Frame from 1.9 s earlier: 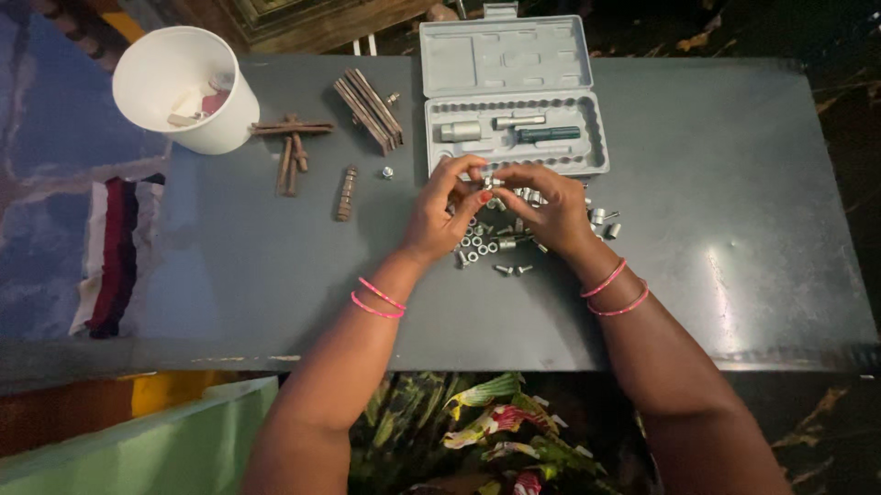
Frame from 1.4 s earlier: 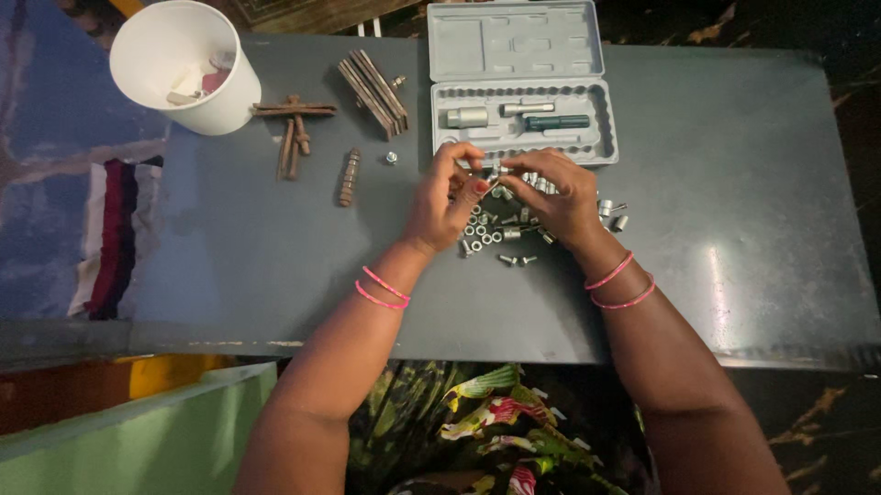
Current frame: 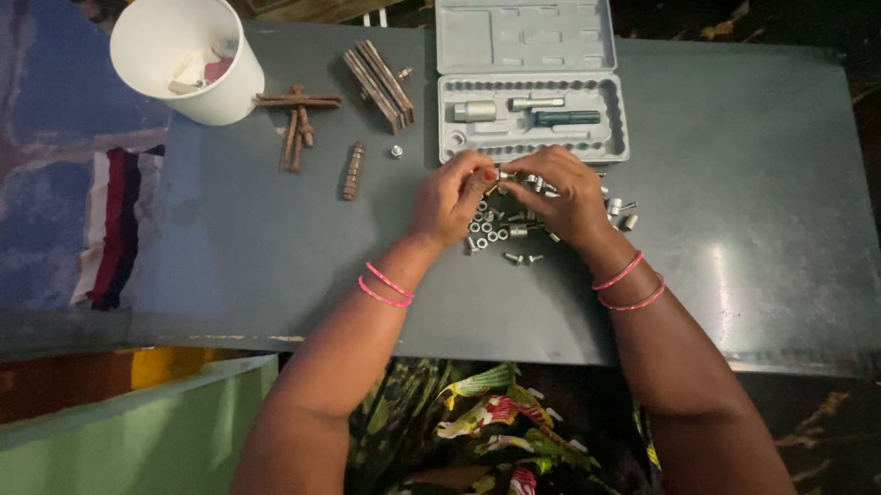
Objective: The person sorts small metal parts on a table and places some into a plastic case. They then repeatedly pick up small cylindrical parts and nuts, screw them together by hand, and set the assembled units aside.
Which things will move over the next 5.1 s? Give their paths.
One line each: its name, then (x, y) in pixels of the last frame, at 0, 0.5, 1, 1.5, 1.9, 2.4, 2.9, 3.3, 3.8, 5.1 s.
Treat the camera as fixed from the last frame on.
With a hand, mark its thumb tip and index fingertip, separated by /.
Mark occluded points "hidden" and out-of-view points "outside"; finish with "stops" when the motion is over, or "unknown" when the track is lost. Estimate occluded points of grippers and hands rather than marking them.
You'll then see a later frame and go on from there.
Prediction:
small silver bolt with nut: (502, 175) (504, 174) (502, 176) (505, 173) (437, 161) (414, 151) stops
small silver bolt with nut: hidden hidden hidden hidden hidden hidden hidden (499, 178) (511, 164) (506, 161)
left hand: (496, 169)/(491, 168) (497, 167)/(487, 163) (496, 177)/(492, 166) (492, 173)/(493, 166) (341, 132)/(362, 107) (354, 128)/(372, 104) (476, 148)/(472, 142) (486, 153)/(489, 144) (491, 163)/(499, 148) (499, 162)/(496, 158)
right hand: (506, 186)/(510, 165) (505, 186)/(509, 164) (506, 187)/(508, 167) (507, 180)/(509, 158) (445, 174)/(444, 152) (422, 156)/(419, 127) (483, 222)/(474, 200) (501, 189)/(498, 173) (516, 170)/(510, 155) (511, 173)/(516, 151)

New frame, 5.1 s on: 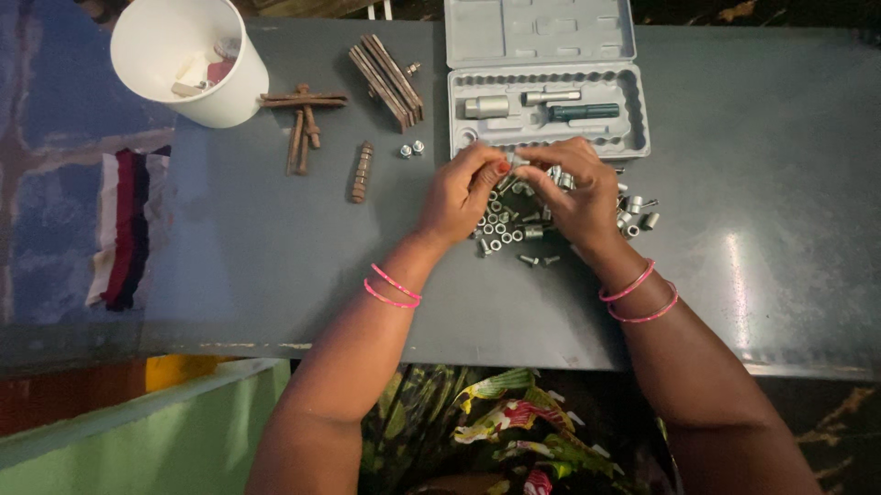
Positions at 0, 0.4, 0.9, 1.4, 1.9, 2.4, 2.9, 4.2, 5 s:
small silver bolt with nut: (513, 161) (515, 165) (514, 170) (519, 166) (518, 164) (430, 190) (400, 168) stops
left hand: (505, 162)/(503, 157) (506, 163)/(506, 166) (507, 177)/(506, 167) (503, 170)/(522, 164) (496, 166)/(507, 151) (284, 125)/(294, 88) (314, 118)/(323, 85) (480, 185)/(485, 179) (501, 217)/(500, 200)
right hand: (518, 172)/(524, 149) (513, 178)/(517, 154) (516, 179)/(519, 159) (515, 176)/(521, 154) (515, 176)/(521, 153) (432, 194)/(433, 179) (411, 174)/(413, 151) (515, 218)/(507, 202) (543, 159)/(547, 147)

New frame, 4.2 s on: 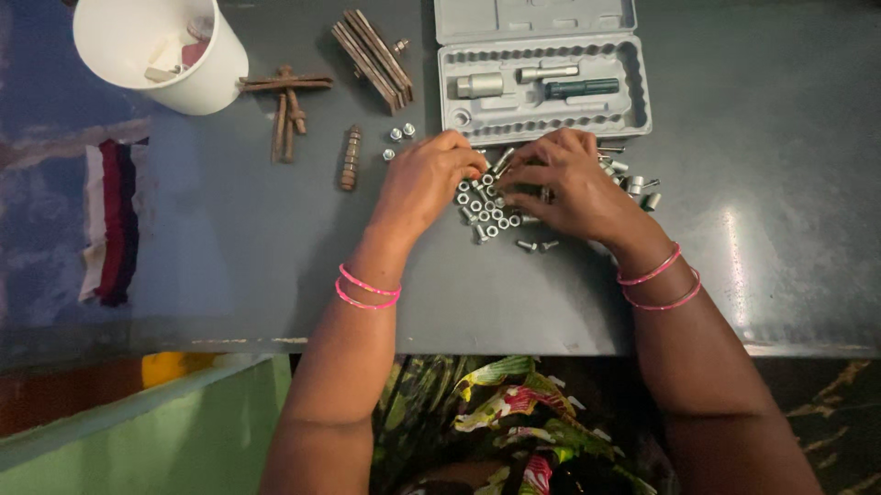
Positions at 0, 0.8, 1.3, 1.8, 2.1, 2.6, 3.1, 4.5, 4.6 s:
small silver bolt: hidden (537, 138) (543, 132) (543, 132) (544, 130) (542, 130) (527, 146) (519, 149) (519, 149)
left hand: (475, 171)/(480, 164) (497, 204)/(497, 186) (490, 194)/(495, 186) (488, 213)/(495, 189) (496, 209)/(501, 187) (506, 157)/(503, 137) (506, 151)/(507, 134) (516, 153)/(505, 99) (518, 163)/(506, 104)
right hand: (513, 206)/(503, 189) (541, 141)/(545, 128) (545, 136)/(546, 127) (545, 139)/(549, 128) (543, 137)/(544, 124) (546, 143)/(541, 116) (535, 154)/(531, 135) stops

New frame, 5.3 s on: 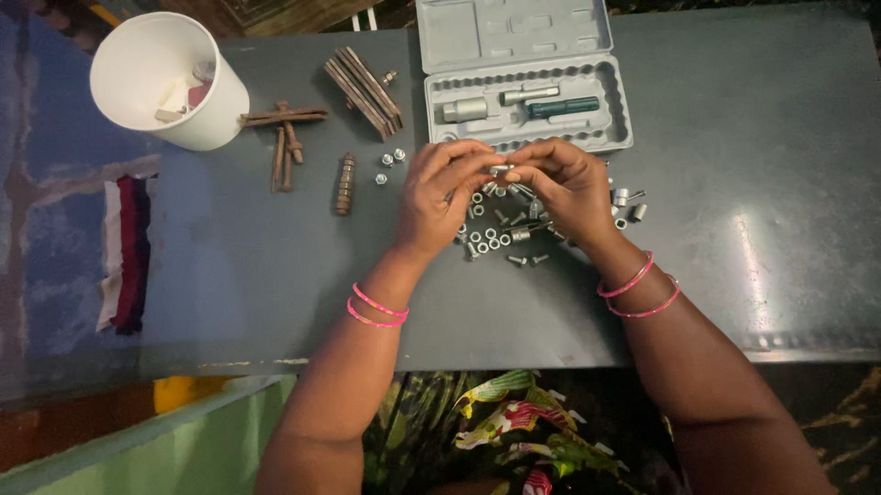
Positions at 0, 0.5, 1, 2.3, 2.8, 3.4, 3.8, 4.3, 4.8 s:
right hand: (516, 171)/(515, 160) (516, 169)/(515, 157) (517, 169)/(514, 158) (519, 168)/(518, 141) (514, 171)/(513, 145) (517, 177)/(517, 159) (521, 175)/(514, 158) (523, 161)/(509, 183) (526, 163)/(508, 176)

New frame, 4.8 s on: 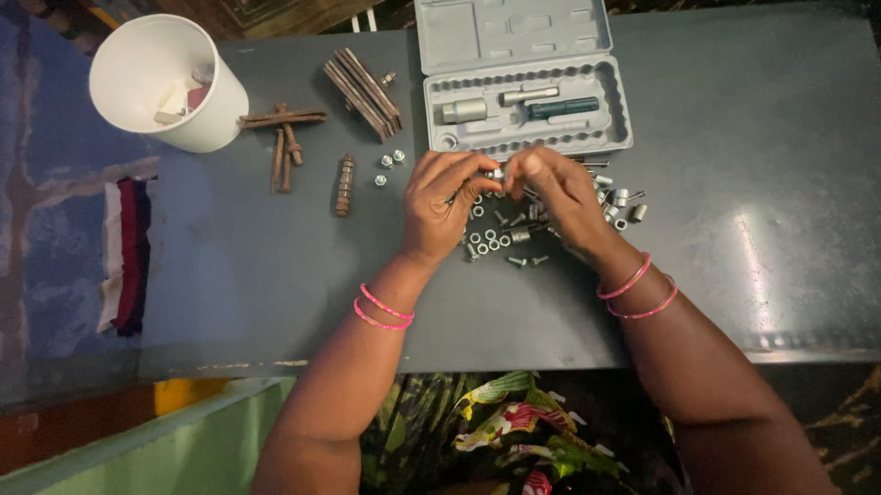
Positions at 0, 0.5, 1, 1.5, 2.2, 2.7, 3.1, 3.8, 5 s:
right hand: (527, 165)/(509, 178) (518, 173)/(511, 183) (513, 173)/(502, 178) (518, 192)/(508, 189) (505, 191)/(501, 174) stops

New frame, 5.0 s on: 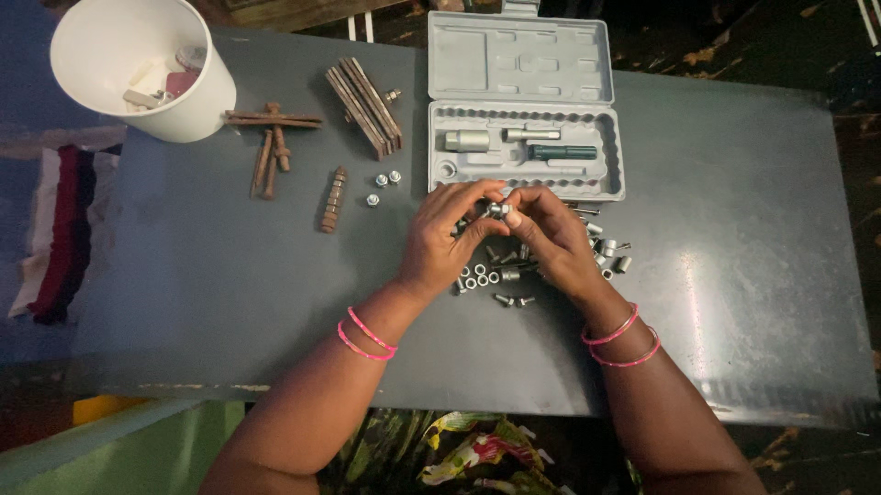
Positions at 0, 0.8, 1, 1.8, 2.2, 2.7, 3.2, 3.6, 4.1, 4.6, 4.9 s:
small silver bolt: (500, 209) (488, 206) (368, 139) (367, 171) (366, 185) stops
small silver hex nut: (497, 209) (488, 206) (368, 139) (367, 171) (366, 185) stops
small silver bolt: hidden hidden hidden hidden hidden (478, 237) (505, 205) stops
small silver hex nut: hidden hidden hidden hidden hidden (457, 234) (492, 201) stops
left hand: (504, 224)/(498, 194) (485, 203)/(491, 184) (378, 152)/(369, 130) (429, 195)/(433, 190) (429, 250)/(441, 240) (455, 240)/(459, 227) (486, 205)/(489, 188) (485, 204)/(490, 188) (490, 212)/(497, 193) (488, 207)/(497, 189) (484, 206)/(497, 189)
right hand: (511, 217)/(507, 210) (511, 217)/(495, 209) (508, 212)/(496, 203) (473, 253)/(465, 234) (465, 257)/(460, 235) (480, 246)/(486, 229) (512, 217)/(513, 195) stops

